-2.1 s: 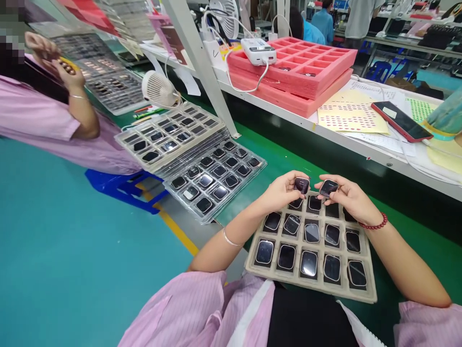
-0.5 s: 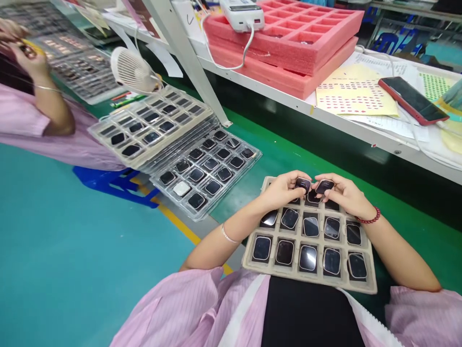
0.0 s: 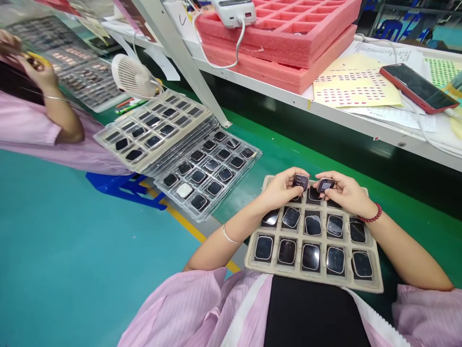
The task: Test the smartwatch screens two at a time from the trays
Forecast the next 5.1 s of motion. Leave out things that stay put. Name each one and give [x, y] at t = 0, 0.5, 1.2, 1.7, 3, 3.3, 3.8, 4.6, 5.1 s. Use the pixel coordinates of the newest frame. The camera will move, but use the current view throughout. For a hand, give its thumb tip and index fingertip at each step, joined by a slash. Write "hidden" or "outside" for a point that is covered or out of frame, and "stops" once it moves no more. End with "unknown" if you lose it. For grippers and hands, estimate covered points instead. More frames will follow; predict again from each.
square black smartwatch: [300, 181] [306, 183] [309, 187] [310, 188] [335, 197] [335, 197] [335, 197] hidden hidden
square black smartwatch: [326, 185] [322, 184] [319, 188] [317, 189] [355, 199] stops
square black smartwatch: [270, 217] [270, 217] [270, 217] [270, 217] [270, 217] [270, 217] [270, 217] [301, 189] [302, 188]
square black smartwatch: [291, 218] [291, 218] [291, 218] [291, 218] [291, 218] [291, 218] [291, 218] [320, 185] [316, 185]
left hand: [306, 192]/[309, 177] [308, 187]/[310, 166] [310, 193]/[313, 174] [310, 193]/[312, 176] [306, 195]/[309, 187] [271, 213]/[275, 204] [272, 225]/[268, 214] [301, 192]/[307, 170] [303, 192]/[306, 177]
right hand: [321, 193]/[314, 179] [323, 191]/[316, 175] [320, 196]/[315, 182] [319, 197]/[312, 182] [360, 211]/[340, 201] [351, 205]/[334, 200] [291, 227]/[293, 221] [321, 190]/[314, 176] [318, 190]/[310, 176]

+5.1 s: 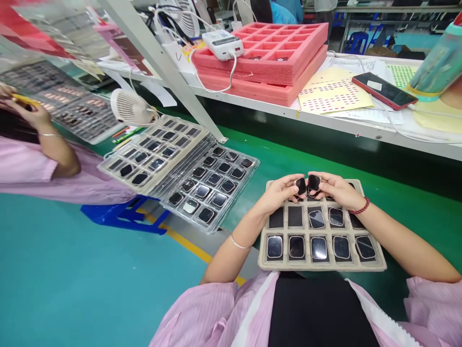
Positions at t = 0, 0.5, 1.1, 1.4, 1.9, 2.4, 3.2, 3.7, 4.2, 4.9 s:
right hand: [315, 185]/[307, 175] [317, 191]/[308, 177] [318, 185]/[312, 183] [316, 191]/[310, 182] [312, 190]/[309, 185] [312, 191]/[309, 187] [314, 192]/[306, 184] [314, 196]/[305, 185] [312, 192]/[307, 181] [314, 190]/[306, 184]

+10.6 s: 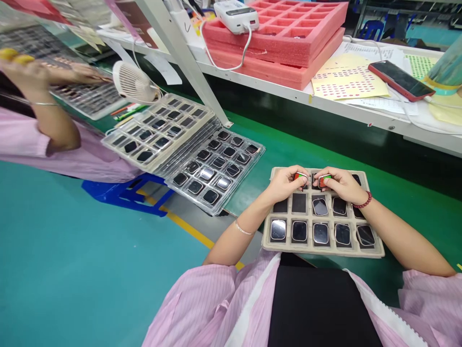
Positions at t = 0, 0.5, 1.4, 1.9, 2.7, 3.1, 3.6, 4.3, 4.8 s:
square black smartwatch: [302, 176] [303, 176] [303, 176] [305, 177] [301, 176] [300, 175] [298, 165] [301, 171] [304, 175]
square black smartwatch: [325, 179] [325, 178] [323, 178] [328, 179] [323, 177] [322, 176] [327, 165] [326, 172] [326, 177]
left hand: [310, 181]/[309, 178] [308, 184]/[309, 175] [305, 184]/[310, 168] [306, 178]/[312, 170] [306, 182]/[310, 172] [304, 184]/[308, 168] [304, 172]/[302, 159] [308, 184]/[306, 164] [309, 181]/[311, 168]
right hand: [320, 183]/[314, 181] [319, 186]/[315, 180] [320, 185]/[315, 176] [322, 182]/[319, 181] [322, 183]/[315, 172] [322, 185]/[314, 172] [328, 171]/[318, 163] [321, 183]/[319, 167] [321, 184]/[317, 175]

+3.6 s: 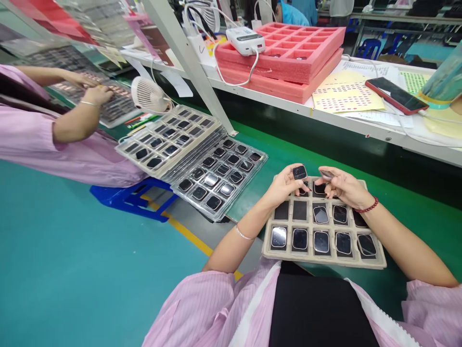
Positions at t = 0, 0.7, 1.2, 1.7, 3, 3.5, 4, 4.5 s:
square black smartwatch: [299, 173] [302, 179] [304, 183] [304, 184] [303, 185] [305, 183] [304, 183] [309, 192]
square black smartwatch: [327, 173] [326, 180] [326, 185] stops
left hand: [305, 180]/[303, 168] [309, 192]/[307, 172] [310, 189]/[312, 176] [309, 191]/[313, 177] [309, 190]/[311, 181] [307, 192]/[313, 177] [305, 193]/[312, 177] [306, 212]/[318, 188]
right hand: [328, 179]/[319, 171] [321, 190]/[319, 175] [321, 192]/[317, 183] [321, 192]/[317, 183] [321, 193]/[315, 183] [320, 193]/[315, 183] [321, 194]/[315, 183] [321, 190]/[318, 180]

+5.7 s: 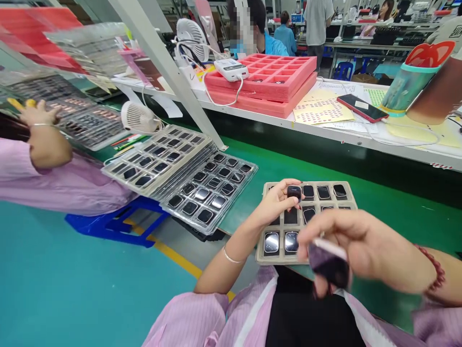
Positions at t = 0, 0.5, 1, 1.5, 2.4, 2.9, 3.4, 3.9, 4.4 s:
square black smartwatch: [329, 263] [320, 199] [324, 193] [328, 187] [312, 184] [310, 183] [312, 184] [308, 185] [310, 187]
right hand: [347, 260]/[300, 238] [316, 199]/[308, 190] unknown

